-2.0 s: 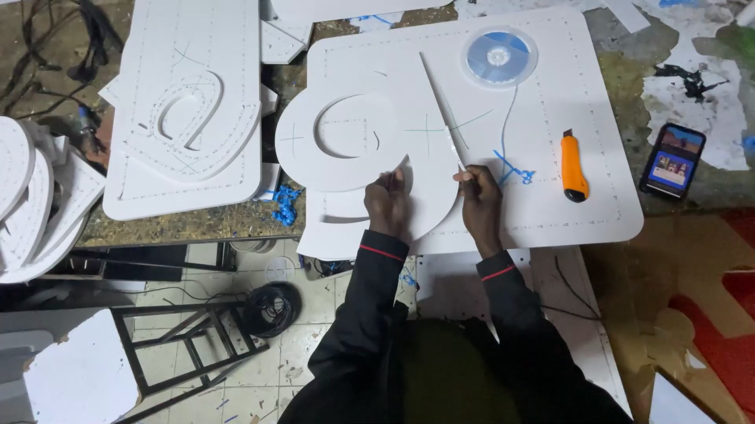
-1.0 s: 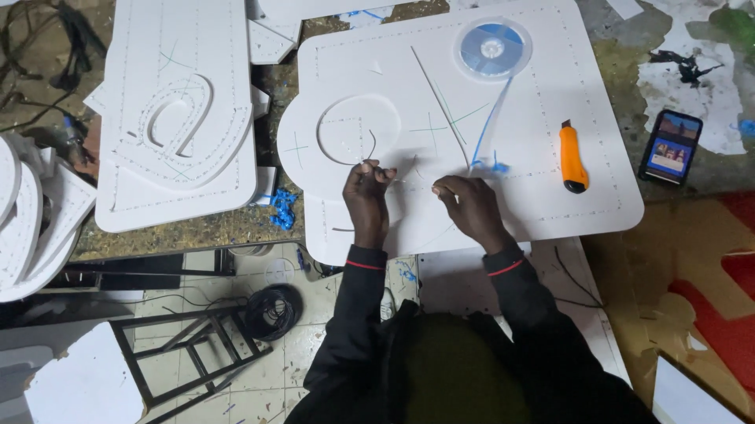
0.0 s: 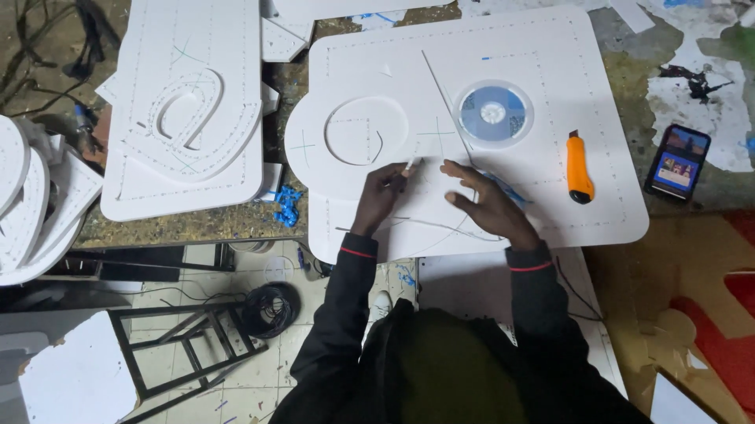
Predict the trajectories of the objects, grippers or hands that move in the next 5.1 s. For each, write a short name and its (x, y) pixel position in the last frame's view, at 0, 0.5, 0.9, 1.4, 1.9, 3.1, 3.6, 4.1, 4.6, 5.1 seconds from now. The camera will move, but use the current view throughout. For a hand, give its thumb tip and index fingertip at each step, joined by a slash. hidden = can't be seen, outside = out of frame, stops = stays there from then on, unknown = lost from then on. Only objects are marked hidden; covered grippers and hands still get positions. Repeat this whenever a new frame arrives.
white LED strip with blue backing: (415, 167) (417, 181) (419, 155) (415, 145) (414, 146) (398, 162) (383, 170) (377, 171) stops
left hand: (408, 173)/(415, 167) (412, 186)/(419, 187) (406, 170)/(411, 167) (403, 168)/(408, 157) (403, 170)/(409, 159) (383, 175)/(384, 172) (364, 178)/(358, 179) (361, 174)/(354, 175) (352, 178)/(347, 173) (355, 181)/(353, 177)
right hand: (447, 198)/(446, 166) (424, 175)/(424, 170) (430, 121)/(429, 121) (417, 126)/(414, 127) (417, 125)/(416, 127) (426, 158)/(409, 148) (426, 166)/(401, 163) (424, 170)/(396, 168) (407, 179)/(381, 175) (412, 177)/(385, 160)

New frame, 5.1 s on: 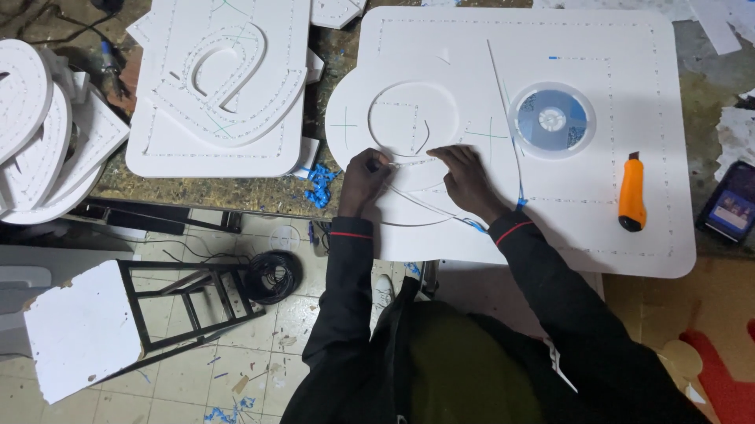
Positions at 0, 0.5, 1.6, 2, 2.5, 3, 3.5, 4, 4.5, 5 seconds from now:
white LED strip with blue backing: (410, 163) (423, 160) (429, 157) (426, 162) (424, 162) (422, 163) (424, 161) (427, 163) (425, 165) (420, 162)
left hand: (390, 169)/(387, 165) (404, 162)/(395, 166) (400, 174)/(395, 175) (403, 170)/(395, 171) (404, 170)/(397, 173) (404, 167)/(397, 172) (401, 169)/(396, 170) (405, 174)/(401, 179) (405, 172)/(399, 176) (401, 168)/(395, 169)
right hand: (451, 174)/(427, 153) (458, 162)/(447, 136) (467, 153)/(452, 144) (464, 159)/(446, 152) (463, 160)/(444, 154) (462, 164)/(442, 160) (461, 166)/(444, 155) (465, 163)/(449, 149) (465, 166)/(445, 159) (463, 170)/(441, 161)

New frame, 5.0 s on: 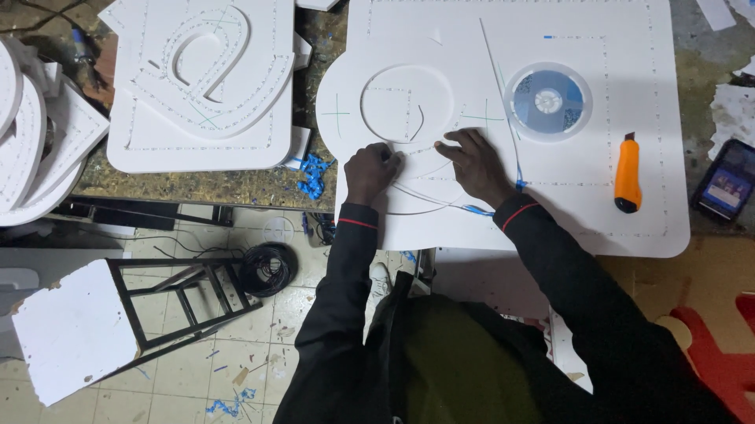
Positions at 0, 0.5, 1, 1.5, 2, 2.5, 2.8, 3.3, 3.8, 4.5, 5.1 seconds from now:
white LED strip with blue backing: (416, 150) (411, 150) (409, 154) (418, 152) (415, 157) (440, 184) (468, 165) (431, 111) (427, 132) (419, 132) (400, 127)
large white foam letter: (426, 145) (426, 145) (426, 145) (426, 145) (426, 145) (444, 153) (457, 157) (450, 156) stops
left hand: (397, 156)/(390, 157) (398, 154)/(390, 156) (401, 155)/(389, 154) (400, 154)/(389, 154) (399, 153)/(388, 153) (426, 160)/(413, 159) (432, 152)/(427, 162) (412, 144)/(406, 159) (415, 156)/(407, 153) (409, 156)/(402, 155) (370, 135)/(367, 134)
right hand: (460, 156)/(438, 147) (451, 157)/(431, 151) (439, 168)/(418, 159) (430, 169)/(439, 140) (426, 205)/(428, 180) (459, 208)/(463, 218) (525, 174)/(498, 199) (483, 57)/(498, 19) (443, 160)/(440, 161) (452, 179)/(430, 167) (450, 184)/(425, 167)

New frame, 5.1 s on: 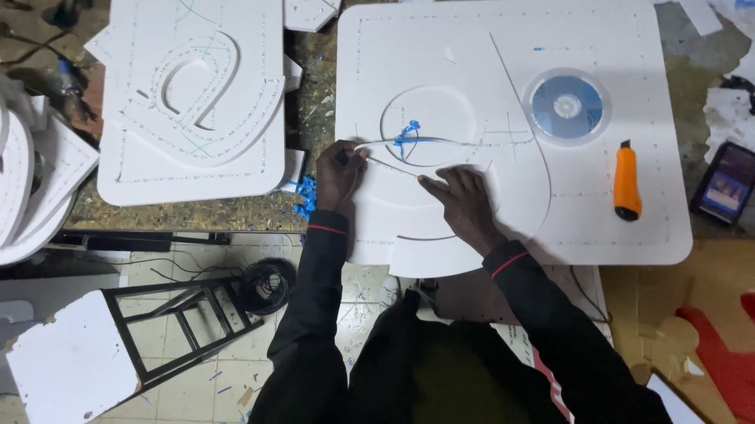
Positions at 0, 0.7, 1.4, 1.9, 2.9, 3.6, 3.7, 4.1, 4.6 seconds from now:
white LED strip with blue backing: (395, 143) (391, 143) (391, 134) (386, 136) (386, 131) (390, 126) (392, 124) (394, 122) (394, 118)
left hand: (365, 152)/(362, 151) (363, 148)/(362, 142) (369, 143)/(367, 133) (371, 142)/(367, 131) (370, 130)/(368, 125) (378, 127)/(376, 123) (378, 126)/(375, 123) (378, 123)/(375, 119) (378, 118)/(378, 112)
right hand: (448, 198)/(422, 182) (438, 194)/(411, 179) (419, 190)/(395, 173) (417, 182)/(396, 157) (394, 174)/(378, 160) (387, 173)/(373, 160) (386, 170)/(374, 158) (384, 167)/(372, 154) (377, 154)/(368, 141)

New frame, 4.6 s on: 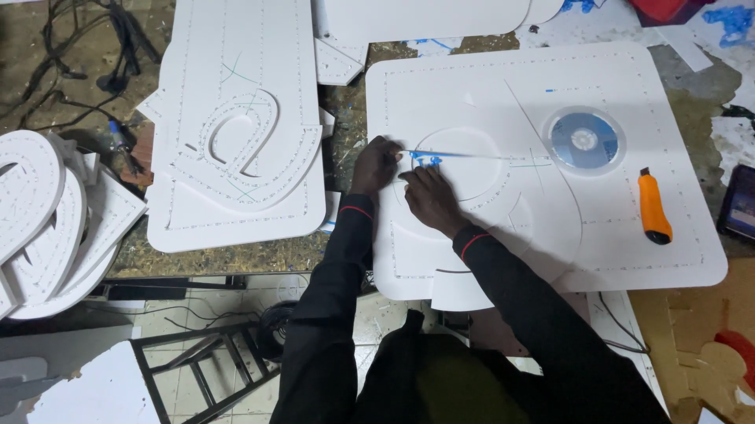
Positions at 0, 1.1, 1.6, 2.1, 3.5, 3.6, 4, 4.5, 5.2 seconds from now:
white LED strip with blue backing: (419, 153) (413, 150) (413, 155) (439, 138) (404, 139) (404, 137) (407, 132) (415, 132) (430, 127)
left hand: (402, 155)/(402, 149) (403, 155)/(406, 145) (405, 156)/(404, 154) (395, 158)/(395, 154) (394, 149)/(395, 145) (395, 149)/(395, 145) (399, 152)/(403, 147) (400, 155)/(403, 149) (421, 149)/(413, 138)
right hand: (406, 186)/(397, 175) (405, 185)/(397, 164) (418, 159)/(415, 154) (548, 118)/(551, 105) (405, 132)/(409, 131) (406, 132)/(410, 131) (409, 135)/(410, 123) (416, 128)/(422, 127) (435, 123)/(435, 122)

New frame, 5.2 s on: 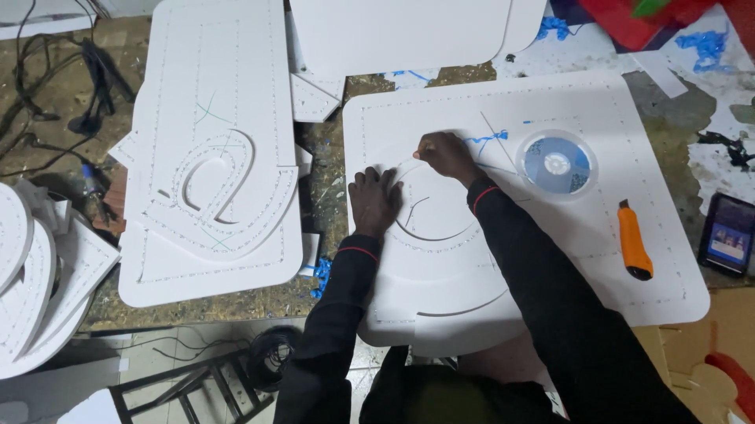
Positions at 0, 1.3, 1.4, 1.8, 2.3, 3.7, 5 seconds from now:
white LED strip with blue backing: (410, 160) (420, 160) (420, 160) (423, 158) (449, 157) (437, 157) (462, 159)
left hand: (402, 183)/(394, 171) (406, 184)/(405, 163) (404, 190)/(405, 163) (415, 190)/(417, 162) (407, 187)/(416, 159) (425, 179)/(420, 157) (446, 178)/(450, 159)
right hand: (416, 155)/(416, 154) (428, 155)/(435, 153) (428, 154)/(434, 153) (428, 157)/(435, 155) (500, 158)/(502, 156) (453, 157)/(446, 153) (481, 164)/(472, 158)

